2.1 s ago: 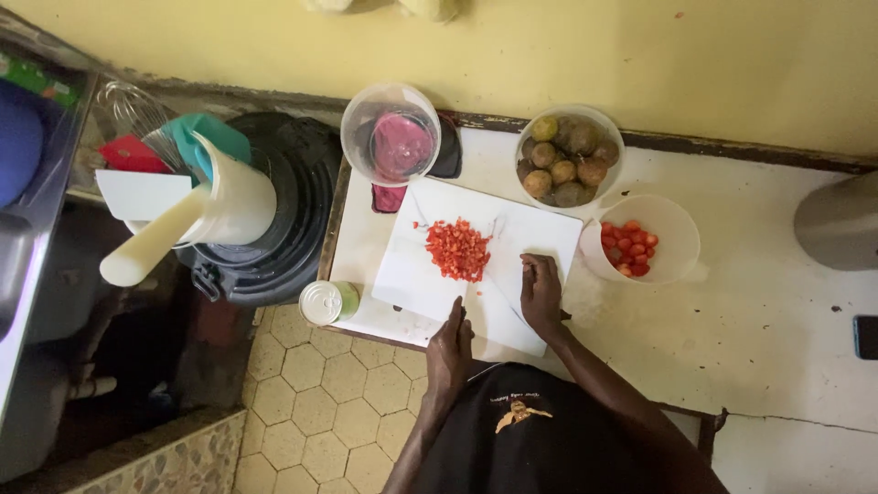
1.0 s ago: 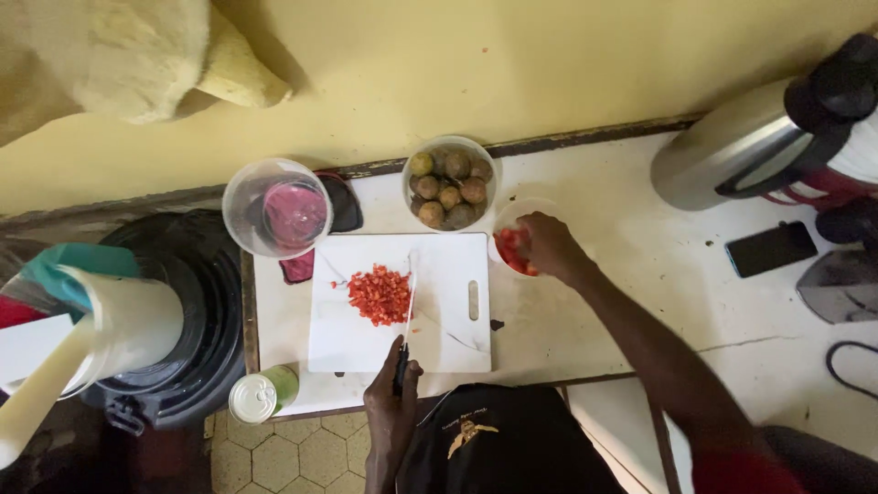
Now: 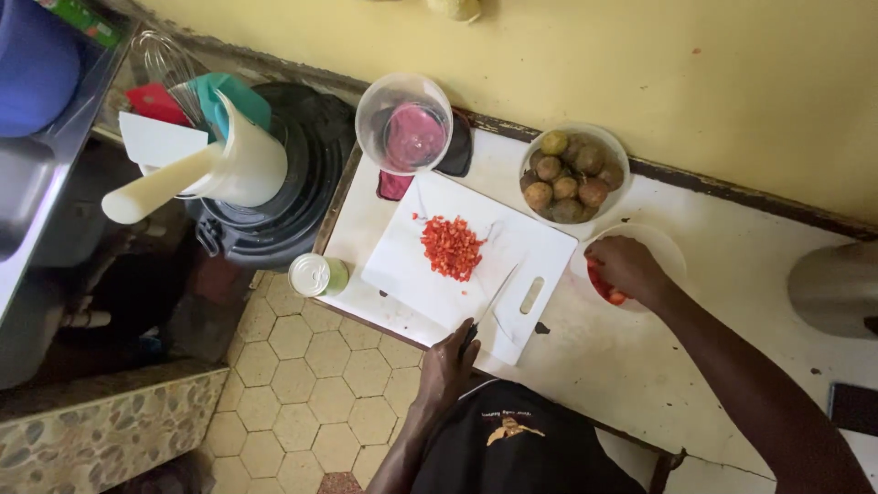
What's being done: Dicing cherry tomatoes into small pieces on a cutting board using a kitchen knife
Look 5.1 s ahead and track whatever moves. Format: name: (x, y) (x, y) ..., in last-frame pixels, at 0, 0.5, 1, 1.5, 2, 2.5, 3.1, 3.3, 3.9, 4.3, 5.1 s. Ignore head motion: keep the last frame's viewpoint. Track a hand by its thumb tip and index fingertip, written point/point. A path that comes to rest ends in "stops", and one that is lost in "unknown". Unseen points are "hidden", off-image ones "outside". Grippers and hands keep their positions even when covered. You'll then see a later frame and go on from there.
black-handled kitchen knife: (486, 307) (457, 314) (452, 288) (462, 306) (467, 303) (471, 304) (468, 313) (462, 320) (461, 309) (465, 311) (467, 317)
red cherry tomato: hidden (592, 255) (498, 291) (492, 278) (488, 277) (488, 275) (487, 275) (483, 268) (485, 282) stops
left hand: (476, 343)/(472, 318) (451, 343)/(450, 321) (445, 316)/(445, 294) (458, 328)/(457, 312) (462, 333)/(461, 310) (464, 337)/(466, 310) (459, 347)/(462, 321) (455, 355)/(458, 328) (454, 348)/(455, 320) (458, 345)/(460, 320) (459, 356)/(462, 328)
right hand: (599, 264)/(603, 270) (589, 276)/(599, 289) (493, 301)/(500, 292) (495, 279)/(494, 267) (490, 278)/(488, 273) (490, 278)/(489, 273) (491, 277)/(487, 270) (498, 269)/(489, 256) (484, 281)/(481, 277) stops

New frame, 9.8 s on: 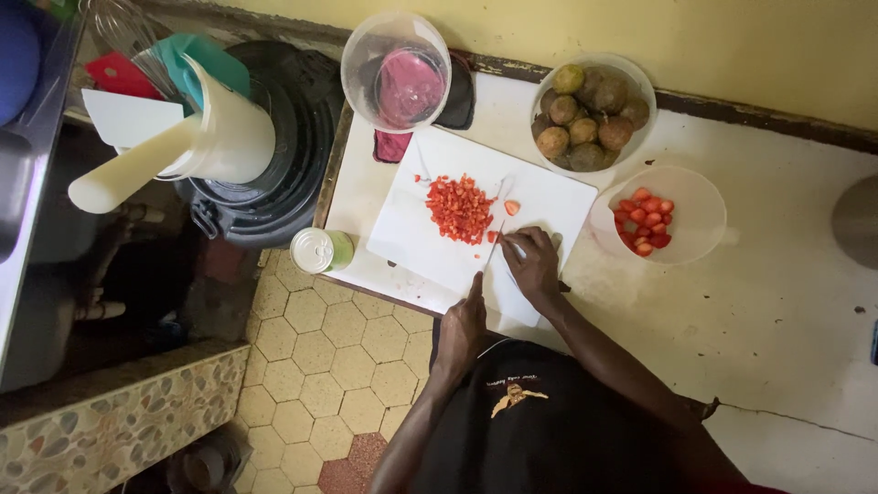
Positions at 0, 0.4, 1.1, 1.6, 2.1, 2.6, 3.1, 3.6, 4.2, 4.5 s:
red cherry tomato half: (512, 207) (512, 207) (512, 207) (510, 195) (514, 236) (513, 236) stops
right hand: (500, 239)/(503, 238) (501, 240)/(503, 239) (503, 240)/(504, 239) (513, 211)/(504, 194) (512, 248)/(509, 234) (513, 239)/(509, 231) (508, 238)/(506, 233) (510, 236)/(507, 230) (511, 237)/(509, 235) (513, 238)/(510, 226)

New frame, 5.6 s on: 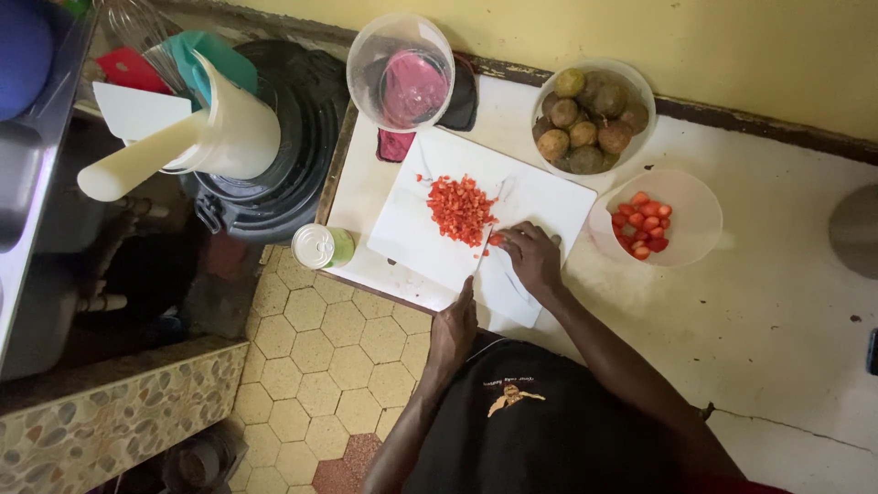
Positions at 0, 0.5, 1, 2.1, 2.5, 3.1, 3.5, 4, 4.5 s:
black-handled kitchen knife: (477, 268) (478, 265) (477, 275) (483, 265) (484, 261) (479, 273) (485, 261) (473, 268) (459, 251)
left hand: (470, 306)/(471, 277) (474, 301)/(474, 275) (468, 314)/(470, 287) (478, 303)/(479, 274) (480, 296)/(480, 269) (469, 312)/(471, 285) (477, 299)/(480, 270) (465, 307)/(468, 280) (458, 291)/(457, 262)
right hand: (497, 242)/(493, 233) (492, 243)/(495, 234) (493, 243)/(495, 232) (498, 239)/(497, 232) (498, 237)/(497, 230) (498, 238)/(502, 231) (499, 238)/(500, 233) (511, 234)/(507, 230) (519, 232)/(519, 219)

